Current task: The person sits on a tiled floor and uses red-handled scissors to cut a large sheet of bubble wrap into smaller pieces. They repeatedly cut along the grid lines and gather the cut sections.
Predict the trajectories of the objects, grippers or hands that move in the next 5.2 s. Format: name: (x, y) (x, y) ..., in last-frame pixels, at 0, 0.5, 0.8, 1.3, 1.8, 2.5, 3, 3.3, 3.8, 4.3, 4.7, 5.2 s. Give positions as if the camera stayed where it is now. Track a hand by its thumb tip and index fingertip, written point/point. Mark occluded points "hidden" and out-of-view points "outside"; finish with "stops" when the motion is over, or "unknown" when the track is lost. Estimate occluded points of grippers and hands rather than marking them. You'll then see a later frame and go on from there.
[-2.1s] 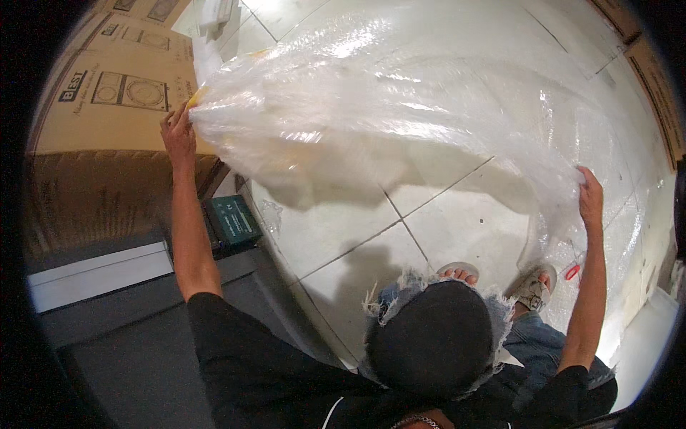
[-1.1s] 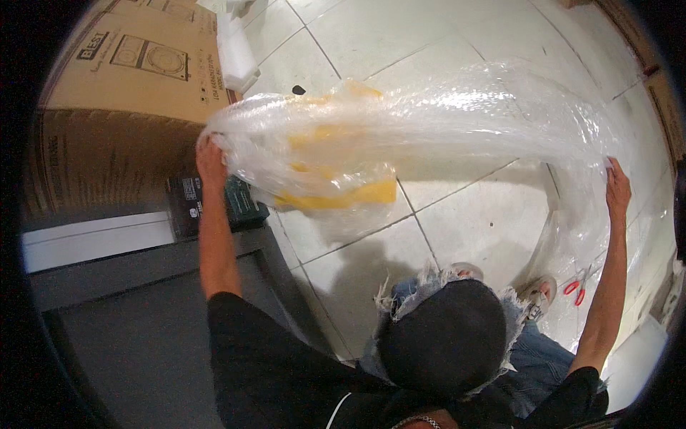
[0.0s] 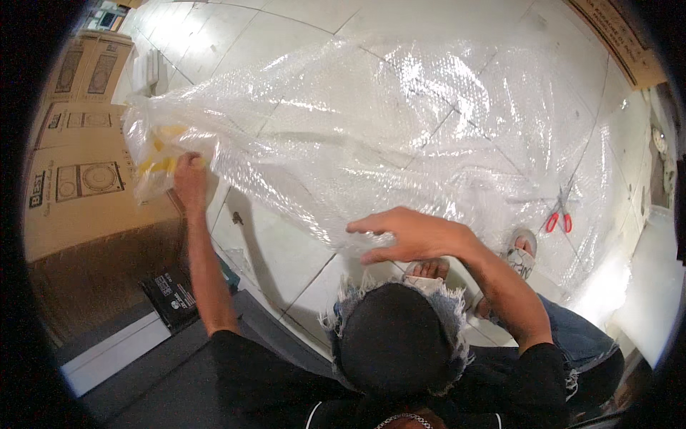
red-handled scissors: (561, 211) (561, 211) (561, 211) (555, 194) (546, 191) (574, 196) (569, 193) (570, 197) (566, 199) (585, 197) (505, 288) (509, 298)
large bubble wrap sheet with yellow tape: (386, 145) (379, 154) (417, 138) (436, 147) (425, 148) (423, 130) (423, 117) (427, 114) (431, 110) (413, 134) (409, 146) (411, 153)
left hand: (196, 158)/(198, 159) (260, 191)/(250, 143) (327, 107)/(328, 99) (440, 114)/(430, 88) (399, 153)/(393, 118) (430, 130)/(422, 109) (408, 14)/outside (423, 12)/outside (433, 16)/outside (485, 237)/(488, 226) (476, 255)/(486, 239) (491, 252)/(497, 247)
right hand: (377, 238)/(369, 214) (435, 236)/(452, 191) (492, 195)/(510, 178) (545, 212)/(558, 205) (548, 204)/(553, 194) (568, 207)/(574, 198) (572, 211)/(575, 195) (572, 215)/(577, 200) (567, 213)/(572, 201) (573, 209)/(574, 201) (503, 301)/(500, 283) (502, 303)/(499, 300)

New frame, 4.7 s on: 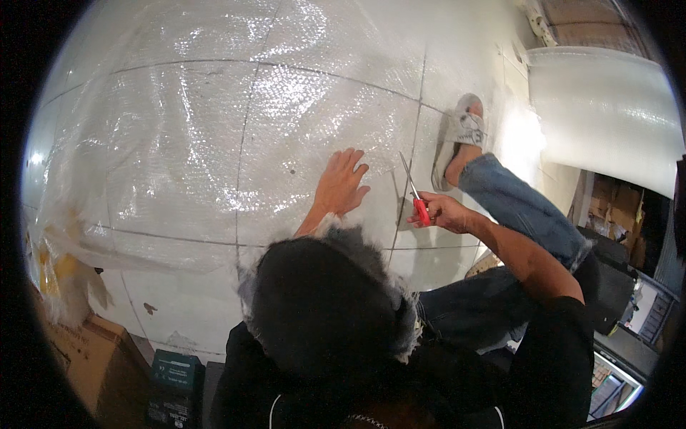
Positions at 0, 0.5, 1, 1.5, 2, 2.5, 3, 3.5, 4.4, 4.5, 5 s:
red-handled scissors: (417, 199) (429, 204) (410, 172) (413, 171) (370, 69) outside outside (411, 36) (421, 64) (427, 65) (387, 172)
large bubble wrap sheet with yellow tape: (236, 129) (240, 135) (250, 128) (244, 127) (224, 113) (212, 68) (221, 62) (231, 55) (153, 134) stops
cut bubble wrap section: hidden hidden hidden hidden hidden hidden hidden (401, 34) (366, 73) (372, 71) (383, 75)
left hand: (367, 188)/(366, 167) (381, 175)/(383, 167) (384, 171)/(383, 166) (381, 170)/(379, 166) (380, 173)/(378, 170) (332, 142)/(356, 141) unknown
right hand: (423, 212)/(410, 197) (424, 213)/(420, 211) (403, 182)/(401, 186) (405, 177)/(404, 186) (362, 78)/(372, 92) outside outside (403, 47)/(420, 31) (410, 71)/(425, 55) (417, 75)/(433, 60) (372, 177)/(367, 179)

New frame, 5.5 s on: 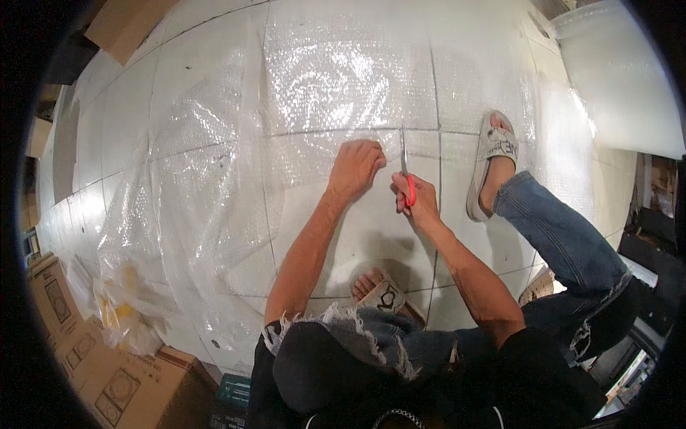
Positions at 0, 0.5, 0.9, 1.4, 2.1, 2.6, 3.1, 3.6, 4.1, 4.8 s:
red-handled scissors: (407, 179) (398, 46) (382, 63) (535, 86) (512, 111) (523, 116) (536, 176) (582, 160) (586, 179) (574, 206)
cut bubble wrap section: (381, 113) (374, 95) (384, 92) (465, 99) (454, 108) (454, 117) (524, 122) (599, 145) (603, 165) (551, 175)
left hand: (382, 161)/(380, 158) (379, 164)/(377, 159) (354, 133)/(359, 124) (420, 102)/(401, 84) (398, 116)/(391, 97) (400, 111)/(396, 85) (613, 77)/(599, 55) (666, 142)/(662, 136) (669, 162)/(665, 153) (532, 179)/(525, 146)
right hand: (396, 175)/(395, 188) (386, 44)/(396, 64) (363, 69)/(384, 66) (523, 85)/(526, 80) (510, 116)/(522, 111) (519, 121)/(527, 120) (550, 174)/(519, 172) (603, 169)/(567, 146) (601, 181)/(581, 160) (569, 202)/(573, 206)

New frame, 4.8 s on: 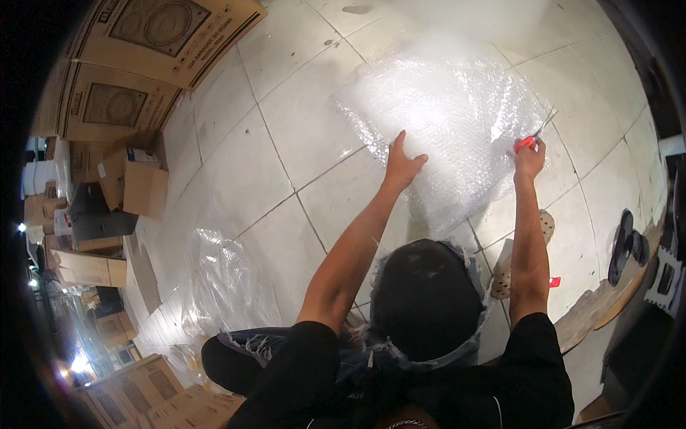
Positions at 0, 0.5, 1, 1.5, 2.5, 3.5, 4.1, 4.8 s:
red-handled scissors: (533, 137) (574, 147) (318, 98) (291, 241) (295, 277) (319, 293) (305, 283) (254, 245)
large bubble wrap sheet with yellow tape: (220, 290) (220, 290) (190, 321) (197, 310) (212, 313) (231, 295) (240, 290) (234, 286)
cut bubble wrap section: (456, 134) (423, 110) stops
left hand: (425, 158)/(400, 133) (265, 234)/(262, 228) (252, 223)/(245, 221) (252, 237)/(243, 234) (279, 291)/(264, 282) (297, 304)/(295, 301) (303, 305)/(303, 302) (296, 306)/(299, 306)
right hand: (520, 139)/(533, 138) (564, 151)/(573, 144) (307, 104)/(302, 70) (296, 243)/(287, 229) (288, 285)/(296, 274) (315, 299)/(321, 299) (299, 290)/(308, 289) (250, 252)/(261, 252)

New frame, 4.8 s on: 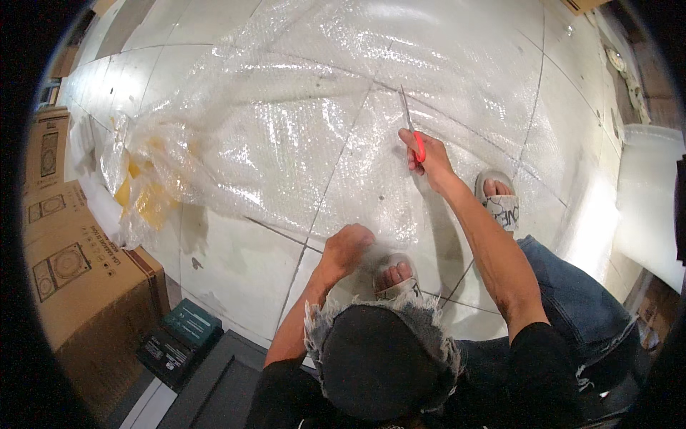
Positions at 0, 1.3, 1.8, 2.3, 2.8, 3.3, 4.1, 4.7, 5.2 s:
red-handled scissors: (414, 133) (373, 9) (372, 14) (372, 18) outside outside outside (503, 100) (482, 62)
large bubble wrap sheet with yellow tape: (327, 145) (321, 91) (334, 95) (333, 94) (328, 88) (327, 85) (318, 80) (210, 157) (183, 238)
cut bubble wrap section: hidden hidden hidden hidden hidden hidden hidden (431, 62) (430, 99)
left hand: (370, 242)/(368, 241) (378, 175)/(381, 175) outside outside outside outside outside (253, 62)/(253, 50) (301, 150)/(288, 127)
right hand: (401, 132)/(403, 145) (360, 7)/(372, 24) (358, 10)/(362, 26) (358, 13)/(363, 30) outside/(355, 1) outside outside (499, 111)/(509, 83) (467, 68)/(488, 70)

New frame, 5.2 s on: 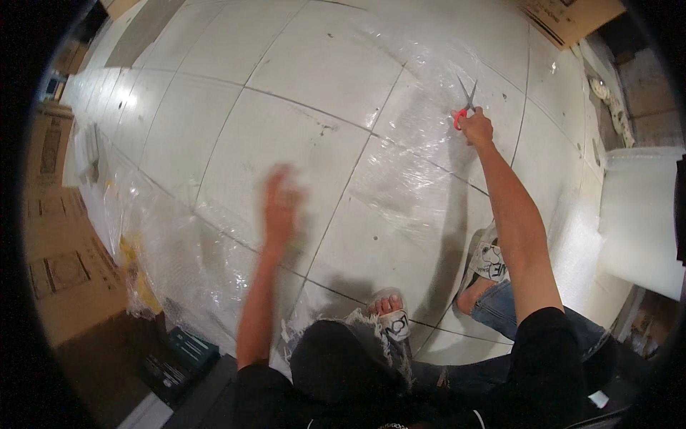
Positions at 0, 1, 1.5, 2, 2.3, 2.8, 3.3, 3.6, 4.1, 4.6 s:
red-handled scissors: (467, 108) (419, 253) (410, 250) (439, 99) (439, 106) (519, 153) (534, 193) (525, 201) (576, 178) (597, 259)
cut bubble wrap section: (418, 145) (403, 166) (398, 170) (405, 154) (395, 161) (446, 160) (472, 177) (474, 176) (527, 192) (561, 252)
left hand: (302, 192)/(291, 170) (399, 241)/(408, 227) (400, 224)/(400, 220) (400, 229)/(402, 222) (368, 209)/(373, 194) (473, 216)/(467, 180) (436, 201)/(415, 173) (434, 212)/(408, 192) (466, 213)/(445, 193) (523, 251)/(523, 238)
right hand: (453, 115)/(473, 115) (408, 254)/(408, 250) (401, 248)/(395, 252) (428, 90)/(431, 112) (422, 100)/(433, 120) (508, 151)/(509, 147) (528, 196)/(539, 193) (518, 203)/(532, 202) (571, 183)/(575, 178) (593, 258)/(603, 251)

